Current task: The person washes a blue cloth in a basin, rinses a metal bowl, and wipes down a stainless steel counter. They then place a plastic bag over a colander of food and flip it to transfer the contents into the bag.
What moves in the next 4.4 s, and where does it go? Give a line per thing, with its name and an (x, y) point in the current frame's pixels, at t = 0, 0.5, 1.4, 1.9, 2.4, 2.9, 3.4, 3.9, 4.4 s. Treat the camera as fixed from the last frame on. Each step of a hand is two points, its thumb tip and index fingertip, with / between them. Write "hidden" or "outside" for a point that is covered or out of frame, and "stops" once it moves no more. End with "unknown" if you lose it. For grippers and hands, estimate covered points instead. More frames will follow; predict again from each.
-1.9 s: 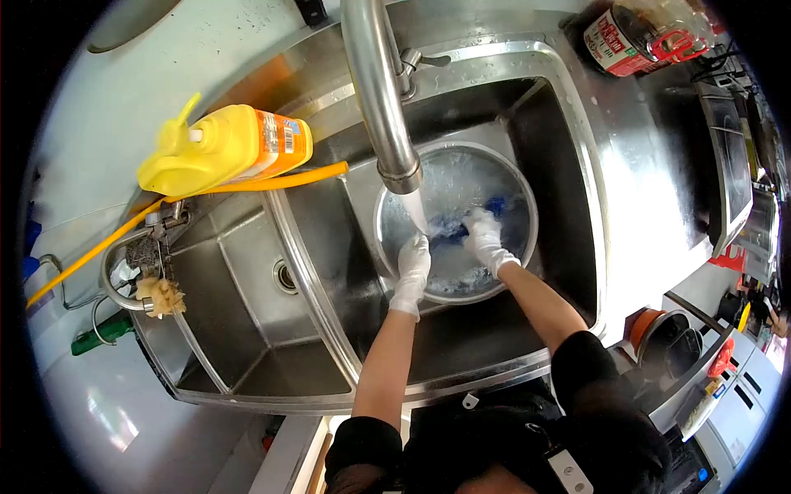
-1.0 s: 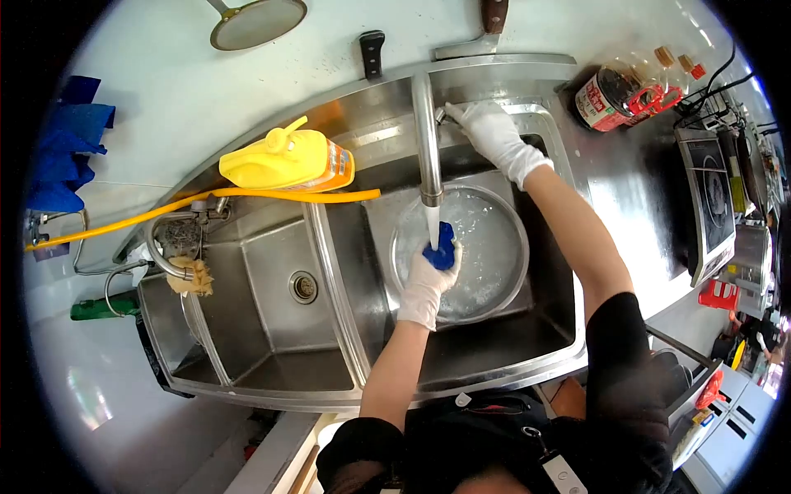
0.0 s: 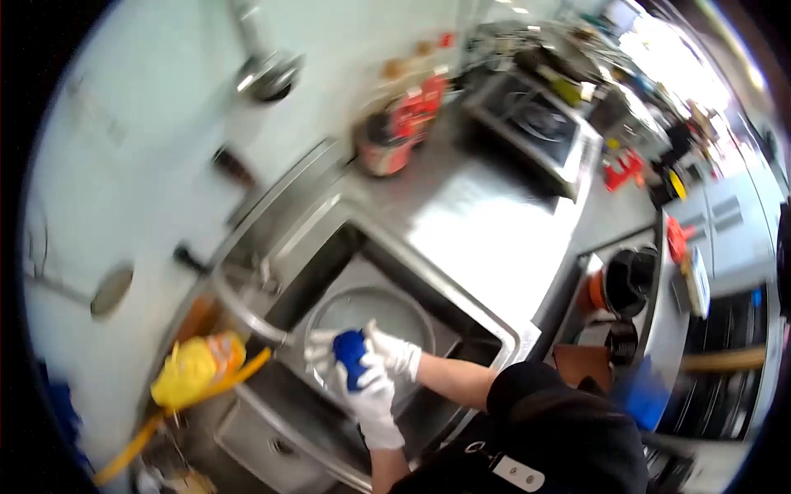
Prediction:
blue cloth: (350, 354) (388, 395) (405, 374) (342, 408) (343, 416) (357, 430) outside outside outside
large stainless steel bowl: (371, 340) (371, 340) (367, 345) (363, 353) (361, 356) (379, 361) (358, 452) outside (292, 490)
left hand: (335, 366)/(368, 341) (404, 406)/(409, 400) (401, 384)/(396, 385) (359, 409)/(354, 408) (363, 416)/(353, 414) (378, 429)/(362, 428) outside outside outside
right hand: (365, 320)/(354, 346) (346, 380)/(329, 386) (400, 340)/(404, 349) (413, 346)/(417, 347) (423, 356)/(425, 353) (451, 347)/(443, 347) (455, 425)/(448, 426) (325, 488)/(334, 493) (323, 493)/outside

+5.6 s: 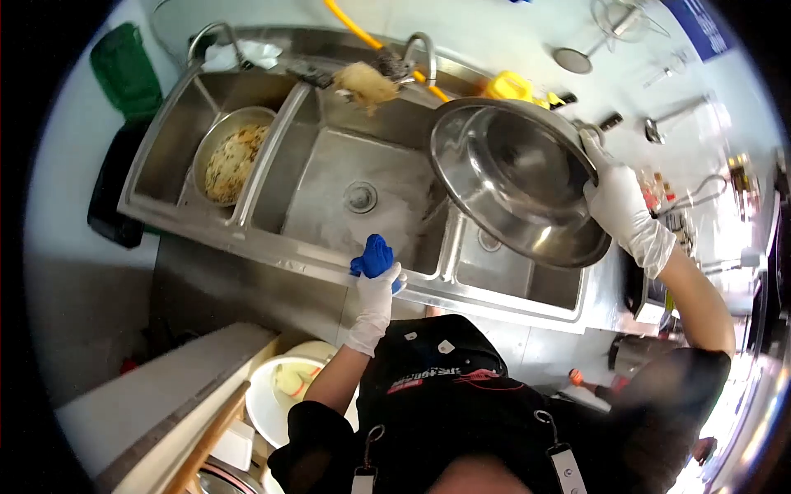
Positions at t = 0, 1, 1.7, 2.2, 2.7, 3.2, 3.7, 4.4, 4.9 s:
blue cloth: (374, 257) (521, 236) (556, 215) (555, 227) (559, 260) (571, 278) (597, 288) (576, 241) (560, 210)
large stainless steel bowl: (519, 182) (574, 274) (593, 267) (599, 257) (624, 278) stops
left hand: (399, 264)/(392, 266) (535, 259)/(527, 243) (545, 257)/(545, 238) (561, 210)/(557, 228) (564, 244)/(557, 262) (575, 268)/(569, 280) (590, 273)/(596, 298) (517, 256)/(509, 249) (568, 198)/(565, 195)
right hand: (596, 187)/(590, 142) (631, 314)/(647, 300) (633, 319)/(655, 303) (616, 316)/(620, 307) (619, 319)/(618, 319) (617, 314)/(610, 313) (617, 289)/(602, 259) (562, 232)/(556, 235) (562, 238)/(560, 236)

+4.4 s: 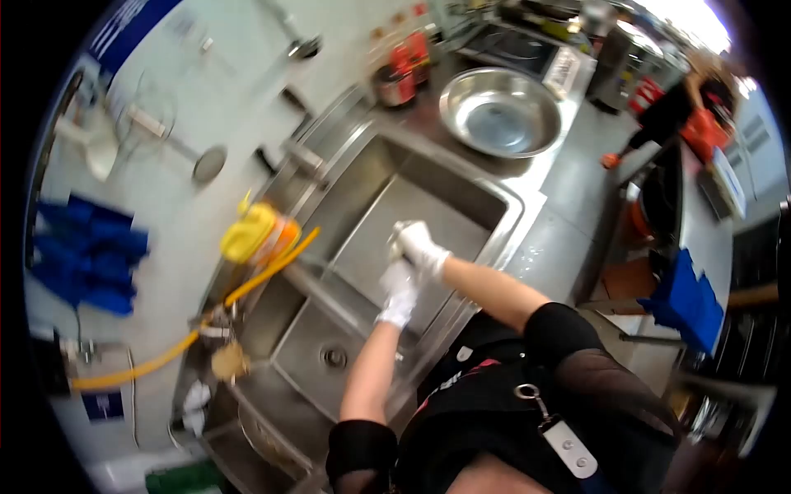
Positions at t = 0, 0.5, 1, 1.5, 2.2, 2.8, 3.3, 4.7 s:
blue cloth: (379, 254) (351, 254) (376, 232) (346, 257) (325, 318) (267, 298) (210, 256) (99, 193)
left hand: (414, 265)/(404, 270) (332, 246)/(333, 240) (334, 239)/(337, 237) (300, 249)/(294, 238) (252, 299)/(257, 284) (212, 335)/(186, 311) (137, 274)/(136, 253) (347, 326)/(348, 319)
right hand: (387, 231)/(389, 239) (392, 238)/(392, 236) (357, 186)/(353, 197) (380, 178)/(363, 159) (354, 305)/(344, 304) (202, 251)/(210, 253) (108, 231)/(111, 222) (501, 181)/(490, 189)

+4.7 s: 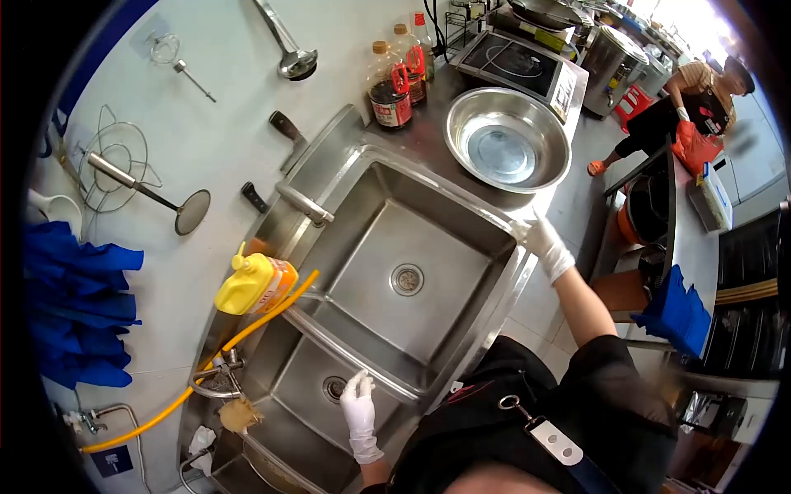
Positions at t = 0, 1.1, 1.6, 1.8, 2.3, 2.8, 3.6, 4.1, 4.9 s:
large stainless steel bowl: (507, 140) (452, 212) (433, 243) (450, 278) (429, 315) (418, 311) (372, 249) (372, 260) (375, 279)
left hand: (367, 380)/(366, 372) (375, 341)/(313, 336) (381, 321)/(353, 299) (402, 348)/(351, 322) (353, 383)/(328, 374) (359, 368)/(342, 350) (354, 289)/(340, 270) (357, 325)/(338, 303) (387, 337)/(356, 339)
right hand: (511, 217)/(499, 224) (580, 214)/(589, 174) unknown

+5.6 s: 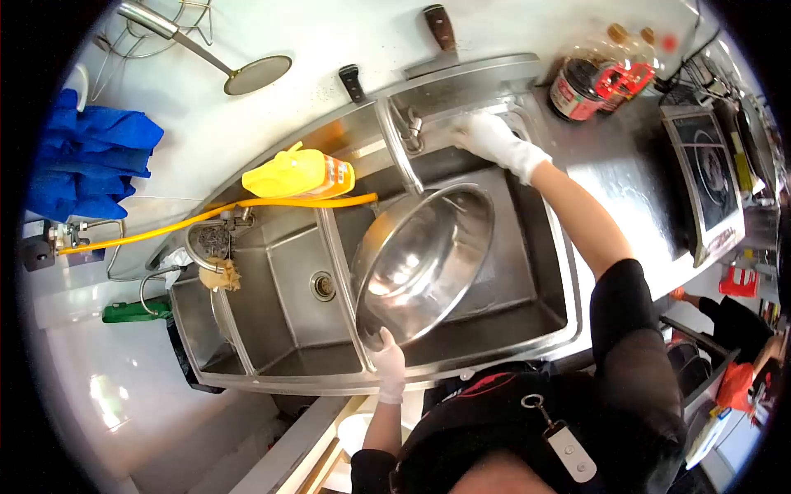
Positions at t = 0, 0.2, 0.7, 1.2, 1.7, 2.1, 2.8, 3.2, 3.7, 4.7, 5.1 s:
large stainless steel bowl: (423, 266) (427, 281) (448, 471) outside (467, 441) (464, 420) (374, 412) (373, 454) (391, 369) (404, 342) (404, 342)
blue cloth: (598, 492) (598, 492) (598, 492) (598, 492) (598, 492) (598, 492) (598, 492) (598, 492) (598, 492) (598, 492) (614, 487)
left hand: (381, 329)/(362, 327) (377, 337)/(355, 322) (356, 438)/(308, 424) (282, 445)/(274, 413) (362, 415)/(336, 401) (361, 403)/(351, 388) (355, 428)/(364, 422) (355, 476)/(356, 464) (391, 377)/(395, 377) (420, 346)/(423, 349) (488, 397)/(485, 390)
right hand: (451, 136)/(454, 132) (524, 217)/(515, 186) (573, 400)/(575, 385) (576, 481)/(589, 492) (570, 387)/(573, 375) (560, 378)/(582, 351) (541, 405)/(539, 397) (527, 414)/(526, 408) (515, 416)/(517, 412) (524, 450)/(526, 445) (600, 481)/(612, 484)

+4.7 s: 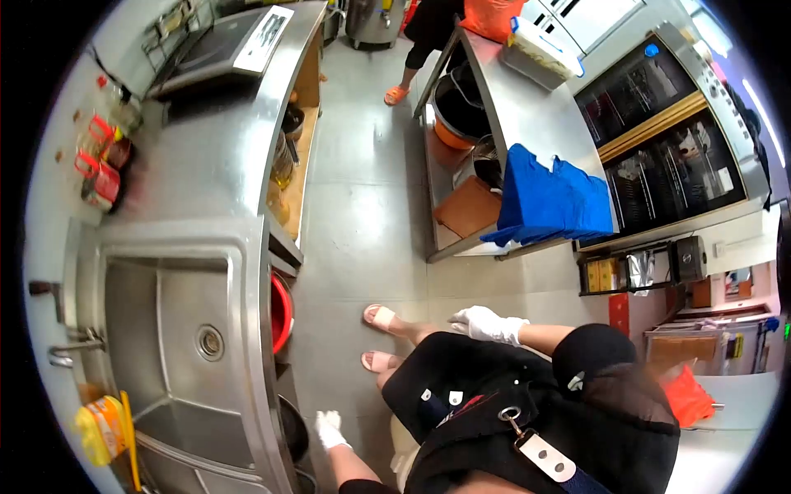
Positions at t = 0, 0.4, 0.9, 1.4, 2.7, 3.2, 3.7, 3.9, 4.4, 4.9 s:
blue cloth: (529, 198) (540, 186) (510, 206) (343, 211) (169, 134) (150, 158) (97, 250) (100, 292) (100, 250) (136, 215)
left hand: (314, 410)/(326, 406) (364, 361)/(360, 361) (448, 242)/(434, 237) (311, 225)/(326, 217) (148, 211)/(158, 209) (143, 217)/(152, 215) (137, 277)/(148, 274) (142, 302)/(154, 298) (139, 303)/(147, 299) (136, 287)/(146, 280)
right hand: (454, 328)/(450, 321) (550, 202)/(560, 180) (520, 191)/(520, 193) (376, 168)/(371, 167) (157, 127)/(152, 112) (136, 175)/(126, 172) (95, 250)/(93, 242) (96, 296)/(93, 296) (84, 249)/(81, 252) (123, 213)/(116, 215)

